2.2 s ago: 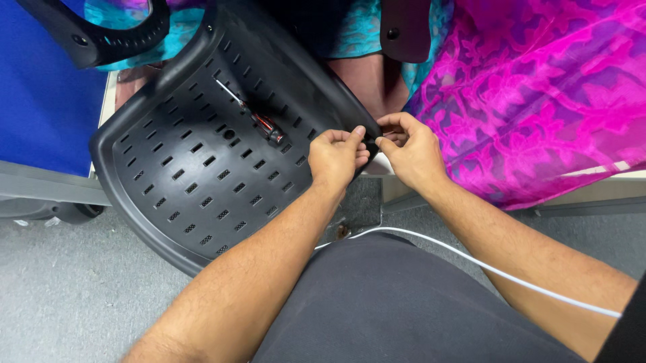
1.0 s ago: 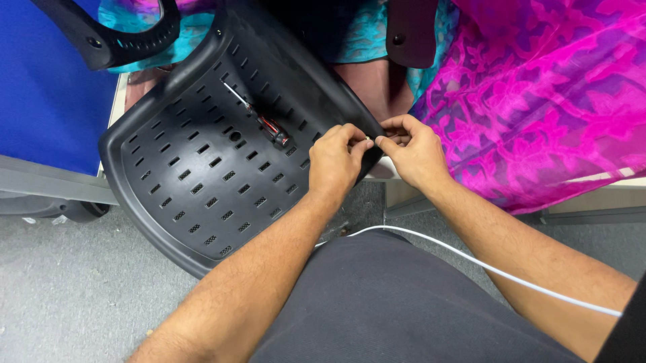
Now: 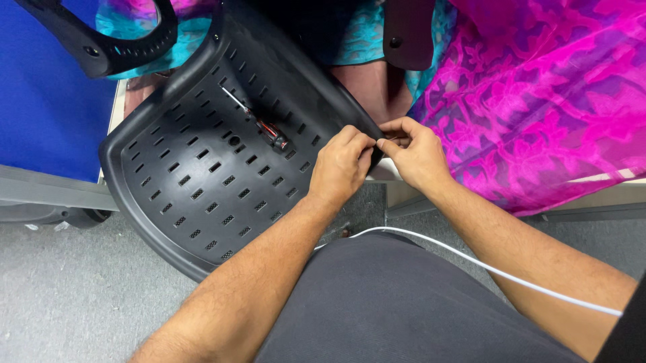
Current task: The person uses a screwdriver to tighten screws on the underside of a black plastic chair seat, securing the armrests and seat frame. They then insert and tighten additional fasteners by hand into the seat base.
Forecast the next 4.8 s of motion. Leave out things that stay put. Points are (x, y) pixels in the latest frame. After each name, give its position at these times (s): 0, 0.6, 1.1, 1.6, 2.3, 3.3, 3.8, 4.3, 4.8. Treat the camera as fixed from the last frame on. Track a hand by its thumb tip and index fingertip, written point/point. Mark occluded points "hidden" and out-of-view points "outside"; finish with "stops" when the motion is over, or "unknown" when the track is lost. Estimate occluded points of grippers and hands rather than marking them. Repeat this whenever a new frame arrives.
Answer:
left hand: (372, 150)/(373, 142) (371, 148)/(369, 142) (366, 147)/(357, 140) (367, 144)/(365, 139) (367, 147)/(364, 142) (367, 149)/(367, 141) (368, 147)/(363, 143) (372, 150)/(361, 145) (370, 145)/(358, 147)

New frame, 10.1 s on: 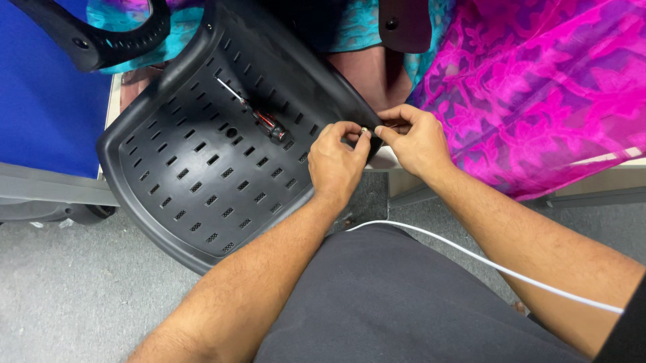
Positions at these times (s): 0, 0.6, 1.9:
right hand: (379, 129)/(382, 116) (379, 131)/(381, 117) (367, 170)/(371, 130)

